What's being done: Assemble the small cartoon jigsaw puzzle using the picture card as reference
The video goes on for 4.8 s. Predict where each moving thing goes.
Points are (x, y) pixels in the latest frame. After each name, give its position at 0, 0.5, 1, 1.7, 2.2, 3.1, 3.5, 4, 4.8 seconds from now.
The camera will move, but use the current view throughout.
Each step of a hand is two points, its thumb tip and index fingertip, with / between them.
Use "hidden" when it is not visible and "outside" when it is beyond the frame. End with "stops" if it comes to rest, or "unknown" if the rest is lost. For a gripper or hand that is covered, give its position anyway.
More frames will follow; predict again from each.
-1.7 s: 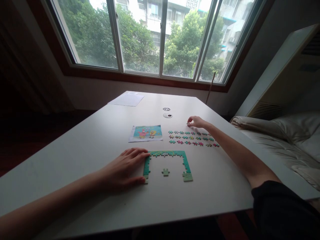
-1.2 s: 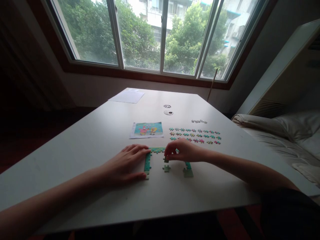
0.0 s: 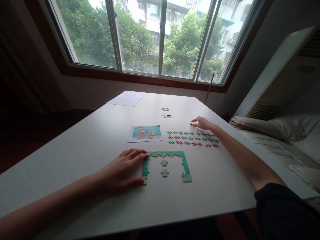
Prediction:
green jigsaw piece with dark markings: (191, 124) (184, 127) (175, 164) stops
jigsaw piece with pink and yellow markings: (195, 125) (195, 125) (195, 125) (195, 125) (194, 125) (194, 161) stops
pale green patterned jigsaw piece: (200, 124) (200, 124) (200, 124) hidden hidden hidden (200, 124) (200, 124) (197, 159)
right hand: (193, 125)/(191, 123) (184, 128)/(185, 127) (175, 166)/(173, 162) (195, 125)/(191, 125) (193, 125)/(193, 124) (199, 127)/(197, 126) (200, 125)/(198, 124) (199, 125)/(199, 123) (199, 163)/(197, 160)

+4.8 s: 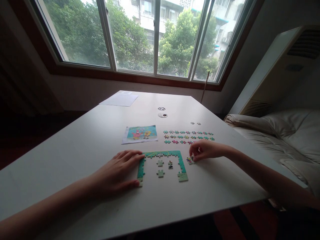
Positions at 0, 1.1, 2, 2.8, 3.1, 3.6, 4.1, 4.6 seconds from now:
green jigsaw piece with black patch: (193, 123) (193, 132) (200, 159) stops
green jigsaw piece with yellow markings: (199, 123) hidden (199, 124) (205, 149) (207, 158) stops
right hand: (195, 162)/(192, 159) (193, 135)/(193, 133) (199, 125)/(199, 125) (207, 150)/(207, 149) (207, 160)/(207, 157) (202, 150)/(203, 151) (179, 166)/(177, 167) (165, 164)/(164, 164)

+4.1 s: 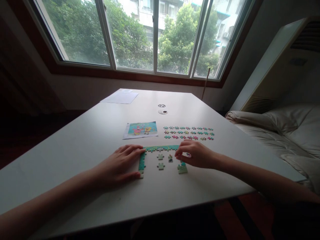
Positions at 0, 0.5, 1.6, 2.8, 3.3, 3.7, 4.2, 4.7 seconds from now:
light green jigsaw piece: (161, 157) (160, 157) (147, 173) stops
right hand: (178, 158)/(176, 159) (165, 157)/(164, 157) (152, 172)/(151, 172) (162, 180)/(153, 175) (155, 185)/(146, 179) (165, 171)/(156, 166) (171, 170)/(162, 168) (186, 144)/(180, 145)

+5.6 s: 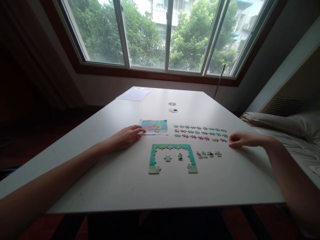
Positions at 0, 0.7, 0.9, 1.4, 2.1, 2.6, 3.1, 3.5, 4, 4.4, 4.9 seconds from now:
jigsaw piece with pink and yellow markings: (199, 155) (199, 155) (199, 155) (199, 155) (199, 155) (200, 152) (180, 158) (160, 169) stops
left hand: (141, 135)/(145, 132) (141, 136)/(145, 132) (142, 136)/(145, 132) (142, 136)/(145, 132) (143, 136)/(145, 133) (147, 149)/(151, 151) (150, 173)/(159, 173) stops
right hand: (228, 147)/(235, 148) (221, 148)/(228, 147) (221, 155)/(226, 151) (223, 156)/(222, 153) (202, 160)/(195, 153) (200, 158)/(199, 152) (181, 163)/(184, 157) (164, 169)/(162, 167) (164, 165)/(162, 168) (216, 148)/(213, 148) (222, 157)/(218, 152)

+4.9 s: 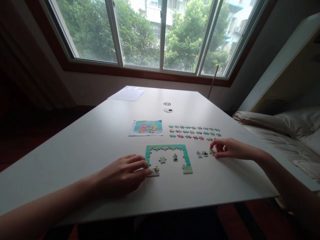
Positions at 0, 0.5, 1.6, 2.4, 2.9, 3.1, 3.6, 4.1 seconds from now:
green jigsaw piece with yellow markings: (213, 153) (198, 155) (161, 170) stops
left hand: (142, 176)/(153, 174) (143, 176)/(157, 174) (143, 177)/(156, 175) (158, 173)/(162, 174) (153, 169)/(158, 168) (154, 163)/(158, 163) (159, 162)/(162, 161) (163, 160)/(164, 159)
right hand: (216, 156)/(212, 152) (200, 159)/(203, 156) (162, 170)/(162, 171) (204, 144)/(203, 145) (201, 146)/(201, 147) (195, 151)/(194, 152) (187, 157)/(187, 157) (193, 172)/(190, 168)

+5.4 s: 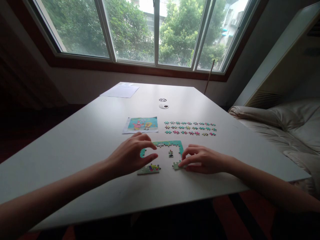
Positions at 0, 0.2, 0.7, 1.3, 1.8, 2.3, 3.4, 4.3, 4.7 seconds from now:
green jigsaw piece with dark markings: (170, 153) (170, 153) (170, 153) (170, 154) (171, 154) (174, 165) stops
left hand: (156, 155)/(156, 151) (145, 161)/(146, 146) (144, 170)/(147, 144) (167, 158)/(168, 154) (171, 157)/(172, 154) (172, 169)/(171, 166) (171, 170)/(167, 160) (139, 167)/(145, 145) (141, 167)/(146, 144)
right hand: (188, 170)/(180, 169) (188, 169)/(180, 169) (189, 169)/(183, 169) (191, 170)/(183, 168) (189, 171)/(181, 170) (188, 170)/(180, 168) (188, 171)/(177, 167) (204, 153)/(203, 149) (199, 152)/(200, 149)

